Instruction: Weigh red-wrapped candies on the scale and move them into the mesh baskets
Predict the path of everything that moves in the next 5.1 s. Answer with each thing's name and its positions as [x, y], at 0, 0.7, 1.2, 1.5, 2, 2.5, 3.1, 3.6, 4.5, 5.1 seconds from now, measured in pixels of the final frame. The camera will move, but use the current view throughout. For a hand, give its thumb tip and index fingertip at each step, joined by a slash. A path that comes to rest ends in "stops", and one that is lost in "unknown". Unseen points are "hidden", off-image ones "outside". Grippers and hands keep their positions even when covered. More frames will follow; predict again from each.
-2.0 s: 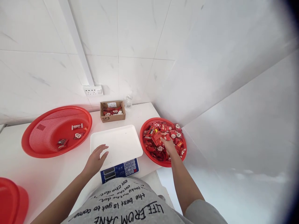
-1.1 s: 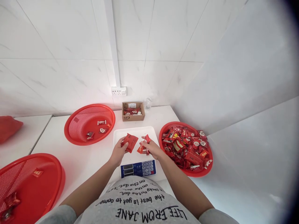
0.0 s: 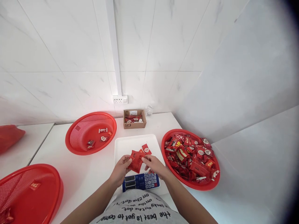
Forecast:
large plain red candy packet: [136, 161] [132, 157] [131, 155] [131, 155] [132, 156] [136, 149] stops
small orange-red candy: [142, 152] [142, 152] [142, 152] [142, 153] [138, 157] [140, 154] stops
dark red candy with white emblem: hidden [155, 172] [143, 168] [131, 163] [132, 170] [142, 168] [148, 159] stops
left hand: [133, 158]/[132, 158] [132, 154]/[129, 150] [144, 169]/[143, 165] [132, 162]/[130, 157] [130, 168]/[130, 154] [134, 169]/[137, 161] [145, 158]/[144, 148] [143, 160]/[144, 150] [137, 163]/[138, 153] [139, 167]/[140, 160]
right hand: [142, 157]/[141, 158] [148, 161]/[147, 157] [142, 162]/[139, 156] [145, 158]/[143, 150] [142, 161]/[138, 154] [155, 163]/[153, 157] [170, 166]/[170, 162] [170, 160]/[167, 157] [171, 161]/[171, 153] [171, 161]/[171, 153]

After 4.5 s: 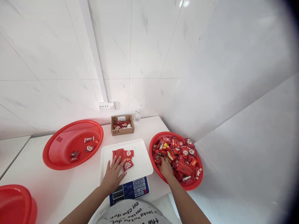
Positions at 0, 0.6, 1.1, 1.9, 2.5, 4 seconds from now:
small orange-red candy: [127, 160] [127, 160] [127, 160] [126, 160] [122, 168] hidden
left hand: [125, 171]/[125, 160] [127, 174]/[128, 167] [128, 171]/[129, 168] [124, 163]/[124, 160] [119, 171]/[119, 171] [129, 163]/[128, 151]

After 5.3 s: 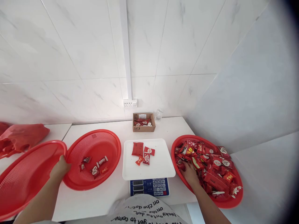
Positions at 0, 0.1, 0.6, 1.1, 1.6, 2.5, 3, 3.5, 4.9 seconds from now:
red mesh basket: [92, 159] [88, 162] [52, 196] stops
red mesh basket: [29, 179] [41, 170] [84, 136] [101, 135] stops
large plain red candy packet: [138, 149] [138, 149] [138, 149] [138, 149] [139, 147] [113, 137] stops
red candy packet with white circle: [149, 151] [149, 151] [149, 151] [149, 151] [149, 151] [149, 151] [137, 142] [103, 138] [103, 138]
small orange-red candy: [139, 161] [139, 161] [139, 161] [139, 161] [142, 158] [109, 143] [109, 143] hidden hidden
dark red candy with white emblem: [147, 159] [147, 159] [147, 159] [147, 159] [147, 159] [147, 159] [135, 146] hidden [108, 146]

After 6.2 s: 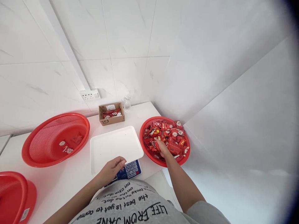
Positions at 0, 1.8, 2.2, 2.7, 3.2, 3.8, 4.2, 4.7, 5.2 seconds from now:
long dark red candy: hidden [122, 141] [122, 141] [122, 141] [122, 141] [123, 140] [122, 146] [120, 151] [116, 153]
small orange-red candy: hidden [112, 143] [107, 146] [96, 151] [97, 152] [102, 149] [105, 148] [108, 146] [108, 146]
dark red candy packet: hidden [114, 148] [110, 152] [108, 155] [108, 155] [106, 150] [106, 147] stops
red square candy packet: [158, 145] [140, 152] [125, 159] [125, 158] [143, 150] [150, 143] stops
left hand: [125, 160]/[127, 164] [114, 150]/[117, 146] [111, 147]/[112, 146] [103, 148]/[102, 149] [107, 147]/[107, 146] [123, 149]/[123, 140] [122, 153]/[124, 145] [121, 161]/[124, 153] [115, 156]/[116, 148]
right hand: [154, 137]/[152, 138] [139, 145]/[138, 145] [121, 153]/[120, 148] [121, 152]/[120, 145] [141, 145]/[141, 144] [148, 143]/[147, 145] stops

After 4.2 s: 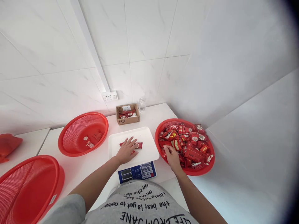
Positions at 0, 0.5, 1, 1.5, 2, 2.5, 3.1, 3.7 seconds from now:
long dark red candy: [138, 146] [136, 150] [131, 151] [132, 151] [129, 148] stops
dark red candy packet: [122, 145] [123, 146] [124, 144] [127, 141] stops
red square candy packet: [167, 145] [167, 145] [167, 144] [167, 145] [167, 144] [167, 144] [144, 155] [143, 160]
left hand: [137, 152]/[140, 145] [136, 160]/[139, 153] [131, 154]/[132, 147] [132, 151]/[133, 146] [131, 147]/[127, 138] [130, 152]/[129, 142] [140, 153]/[142, 157] [141, 157]/[141, 161]
right hand: [165, 146]/[163, 148] [165, 146]/[163, 148] [165, 146]/[163, 147] [165, 146]/[163, 147] [165, 146]/[164, 147] [165, 146]/[164, 148] [144, 151]/[141, 152] [142, 159]/[144, 163]

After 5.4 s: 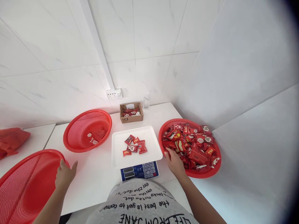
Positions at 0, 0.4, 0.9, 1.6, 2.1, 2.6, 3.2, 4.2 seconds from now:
red mesh basket: [29, 188] [33, 189] [25, 188] [71, 135] [91, 135] [91, 130] stops
red mesh basket: [88, 131] [88, 131] [84, 148] [20, 202] stops
left hand: [77, 159]/[61, 160] [84, 145]/[67, 149] [64, 157]/[51, 152] [61, 161]/[67, 151] [69, 155]/[72, 146] [83, 152]/[79, 147] [138, 154]/[137, 139] [104, 124]/[99, 123]

